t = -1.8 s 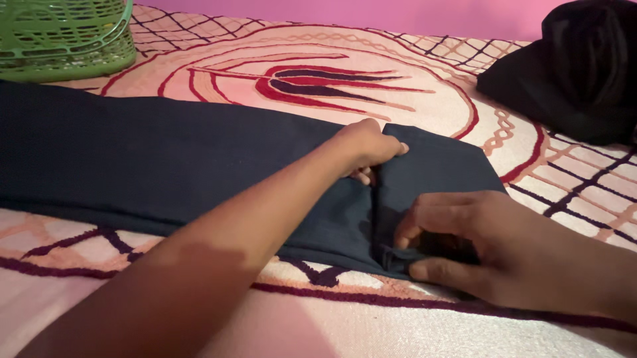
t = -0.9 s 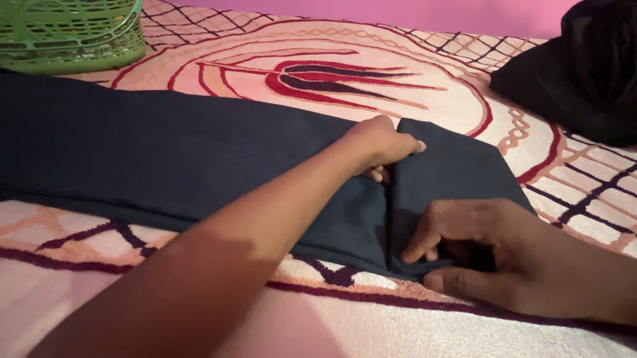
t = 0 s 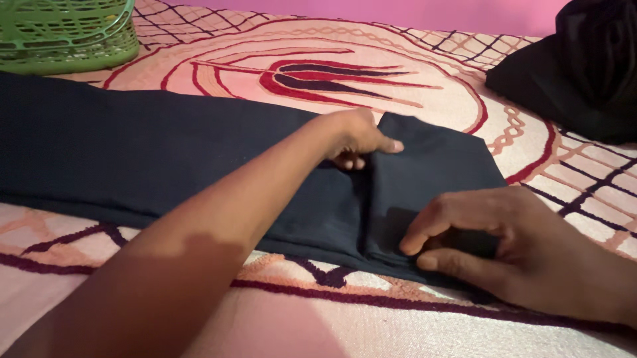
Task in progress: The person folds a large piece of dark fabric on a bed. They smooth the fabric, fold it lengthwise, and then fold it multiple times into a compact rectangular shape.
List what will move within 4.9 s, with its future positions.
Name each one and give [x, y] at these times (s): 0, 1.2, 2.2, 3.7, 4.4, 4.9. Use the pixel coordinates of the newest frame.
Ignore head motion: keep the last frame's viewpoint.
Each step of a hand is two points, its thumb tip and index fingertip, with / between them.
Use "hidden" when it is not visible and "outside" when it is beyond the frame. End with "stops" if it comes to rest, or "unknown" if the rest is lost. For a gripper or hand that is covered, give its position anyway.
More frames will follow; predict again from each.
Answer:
dark navy fabric: [242, 161] [233, 153] [246, 168] [292, 177] [284, 177] [281, 176]
left hand: [402, 147]/[372, 151] [380, 146]/[347, 156] [465, 188]/[463, 159] [545, 234]/[524, 224] [538, 242]/[518, 227] [503, 270]/[501, 232]
right hand: [424, 264]/[413, 248] [433, 217]/[410, 196] [494, 269]/[439, 221] [569, 256]/[578, 248] [562, 267]/[554, 230] [565, 251]/[547, 229]

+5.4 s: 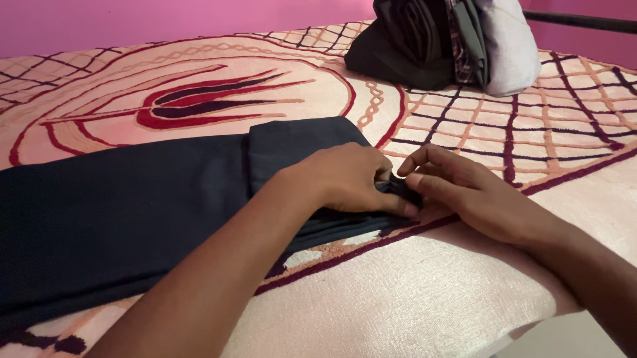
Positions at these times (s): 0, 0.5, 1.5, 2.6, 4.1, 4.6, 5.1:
dark navy fabric: [172, 202] [172, 202] [122, 200] [99, 201] [107, 206] [105, 201] [119, 199]
left hand: [411, 218]/[371, 197] [395, 180]/[370, 193] [287, 121]/[277, 106] [244, 143]/[218, 114] [232, 130]/[212, 109] [258, 148]/[252, 116] [259, 150]/[257, 125]
right hand: [413, 178]/[400, 180] [397, 203]/[402, 183] [320, 163]/[302, 129] [259, 240]/[219, 207] [227, 238]/[215, 216] [261, 171]/[248, 157] [273, 185]/[258, 161]

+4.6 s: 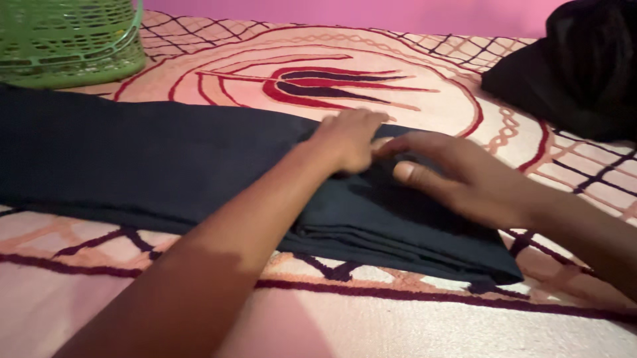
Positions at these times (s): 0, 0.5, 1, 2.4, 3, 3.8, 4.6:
left hand: [380, 151]/[381, 116] [379, 153]/[382, 127] [429, 187]/[431, 139] [439, 191]/[429, 146] [393, 163]/[401, 131] [400, 164]/[399, 132] [367, 146]/[364, 125]
right hand: [393, 178]/[377, 159] [399, 195]/[383, 166] [479, 264]/[455, 263] [550, 281]/[540, 292] [412, 225]/[397, 168] [431, 184]/[434, 142] [451, 156]/[466, 158]

